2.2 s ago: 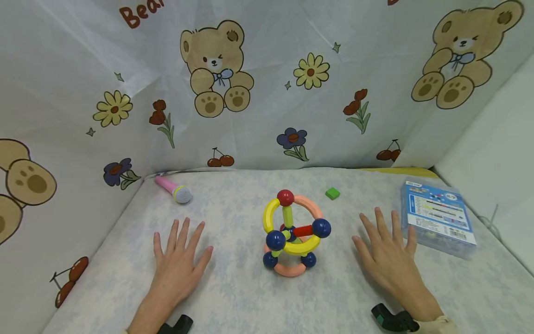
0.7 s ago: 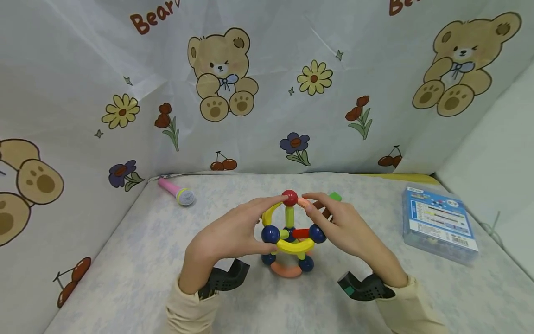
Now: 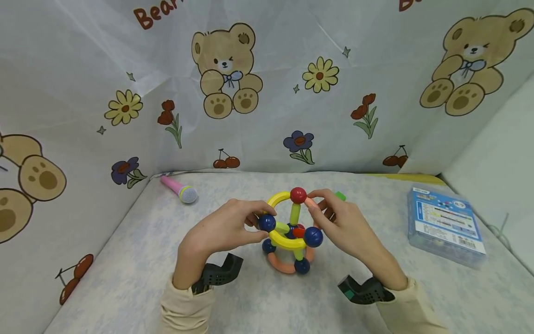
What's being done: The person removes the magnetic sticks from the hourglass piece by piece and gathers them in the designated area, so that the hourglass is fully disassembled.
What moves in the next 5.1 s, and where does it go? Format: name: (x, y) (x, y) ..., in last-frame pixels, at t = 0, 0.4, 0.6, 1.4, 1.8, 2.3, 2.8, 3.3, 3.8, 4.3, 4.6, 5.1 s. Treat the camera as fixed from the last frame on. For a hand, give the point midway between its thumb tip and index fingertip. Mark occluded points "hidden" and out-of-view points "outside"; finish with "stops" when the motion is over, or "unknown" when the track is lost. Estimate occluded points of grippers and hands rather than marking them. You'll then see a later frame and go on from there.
magnetic stick hourglass: (290, 234) (289, 234) (289, 234) (288, 233) (287, 233) (276, 231) (270, 228) stops
pink curved magnetic stick: (310, 204) (310, 203) (310, 203) (315, 198) (321, 197) (318, 199) (322, 226) (322, 233) stops
blue magnetic ball: (313, 237) (314, 236) (314, 236) (314, 232) (311, 232) (296, 231) (289, 228) stops
yellow curved magnetic stick: (287, 243) (287, 243) (287, 244) (287, 240) (285, 241) (270, 238) (264, 235) stops
yellow curved magnetic stick: (276, 199) (276, 199) (276, 199) (275, 198) (273, 198) (264, 196) (257, 194) stops
light green straight magnetic stick: (295, 213) (294, 215) (294, 214) (292, 213) (291, 213) (281, 211) (274, 210) stops
red magnetic ball: (298, 195) (297, 196) (297, 196) (295, 195) (293, 194) (284, 193) (276, 191) stops
left hand: (274, 229) (274, 230) (274, 231) (274, 231) (272, 231) (257, 225) (251, 223) (251, 222) stops
right hand: (310, 204) (310, 203) (309, 202) (314, 196) (320, 193) (319, 197) (323, 218) (325, 226) (312, 211) (290, 223) (283, 233) (285, 232)

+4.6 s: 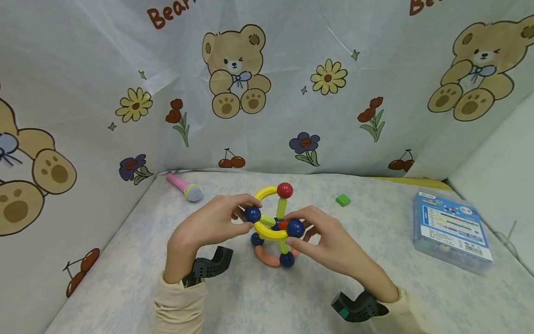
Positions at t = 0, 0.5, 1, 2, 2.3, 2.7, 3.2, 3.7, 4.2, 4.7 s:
blue magnetic ball: (295, 228) (296, 228) (299, 230) (307, 216) (317, 203) (326, 207) (325, 212) stops
right hand: (289, 233) (291, 232) (296, 232) (305, 218) (319, 203) (330, 205) (330, 211) (330, 209) (321, 201) (290, 223)

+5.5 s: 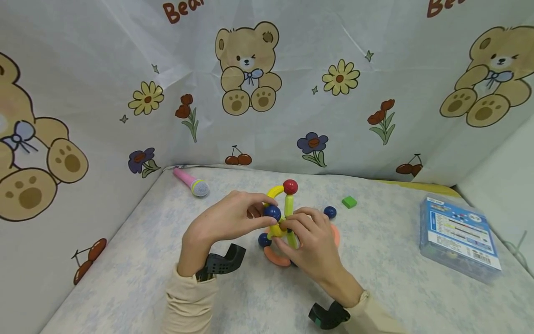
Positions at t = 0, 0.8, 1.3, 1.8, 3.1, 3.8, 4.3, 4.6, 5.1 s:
yellow curved magnetic stick: (276, 231) (277, 237) (299, 221) (325, 209) (349, 222) (346, 236) (344, 236) (345, 242) (345, 242)
right hand: (281, 236) (283, 239) (300, 226) (326, 203) (349, 213) (347, 229) (346, 231) (344, 226) (321, 211)

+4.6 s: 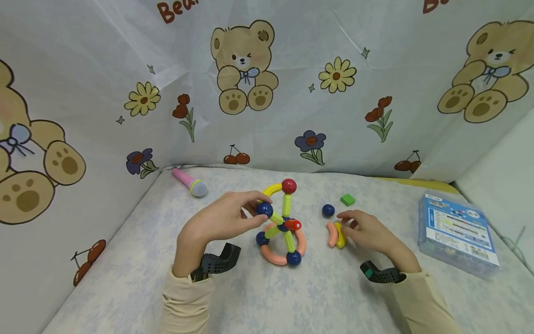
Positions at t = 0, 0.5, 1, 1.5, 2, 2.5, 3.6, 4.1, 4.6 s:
yellow curved magnetic stick: (272, 189) (274, 189) (275, 190) (291, 213) (291, 213) (299, 213) (335, 213) (352, 229) (349, 235)
light green straight magnetic stick: (287, 205) (288, 206) (290, 206) (271, 211) (253, 217) stops
red magnetic ball: (289, 186) (292, 187) (293, 188) (246, 234) stops
right hand: (342, 224) (318, 209) (305, 202) (299, 212) (302, 207) (300, 216) (333, 214) (350, 230) (346, 238)

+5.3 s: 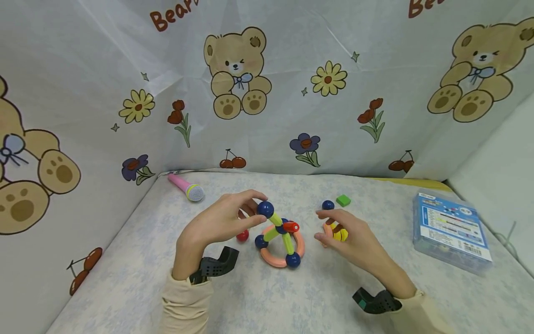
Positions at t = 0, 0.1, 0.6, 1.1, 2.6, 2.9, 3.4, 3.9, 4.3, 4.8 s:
light green straight magnetic stick: (248, 219) (248, 219) (248, 219) (248, 219) (284, 185) (292, 192) (295, 195) (300, 203) (301, 207) (303, 211)
red magnetic ball: (242, 236) (242, 236) (242, 236) (242, 236) (275, 202) (278, 206) stops
left hand: (269, 212) (270, 212) (268, 214) (259, 216) (279, 202) (284, 207) (283, 210) stops
right hand: (320, 227) (308, 228) (295, 230) (297, 228) (298, 216) (298, 212) (304, 205) (315, 206) (315, 211) (317, 213)

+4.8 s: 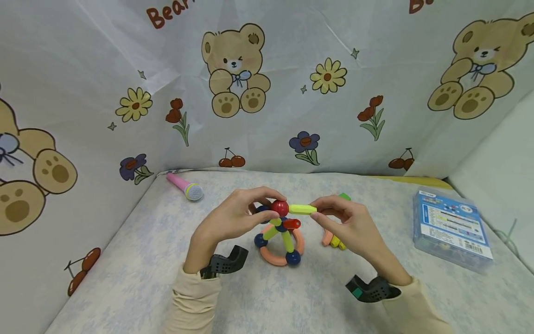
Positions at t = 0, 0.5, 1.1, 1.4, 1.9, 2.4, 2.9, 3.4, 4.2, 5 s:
light green straight magnetic stick: (303, 210) (307, 215) (327, 233) (329, 257) (329, 265) stops
red magnetic ball: (279, 208) (278, 208) (278, 206) (278, 206) (278, 207) (278, 207) (282, 209) (287, 209) (297, 208) (329, 191)
right hand: (317, 212) (320, 213) (334, 227) (331, 248) (332, 256) (327, 243) (307, 224) (302, 215) (302, 211) (335, 192)

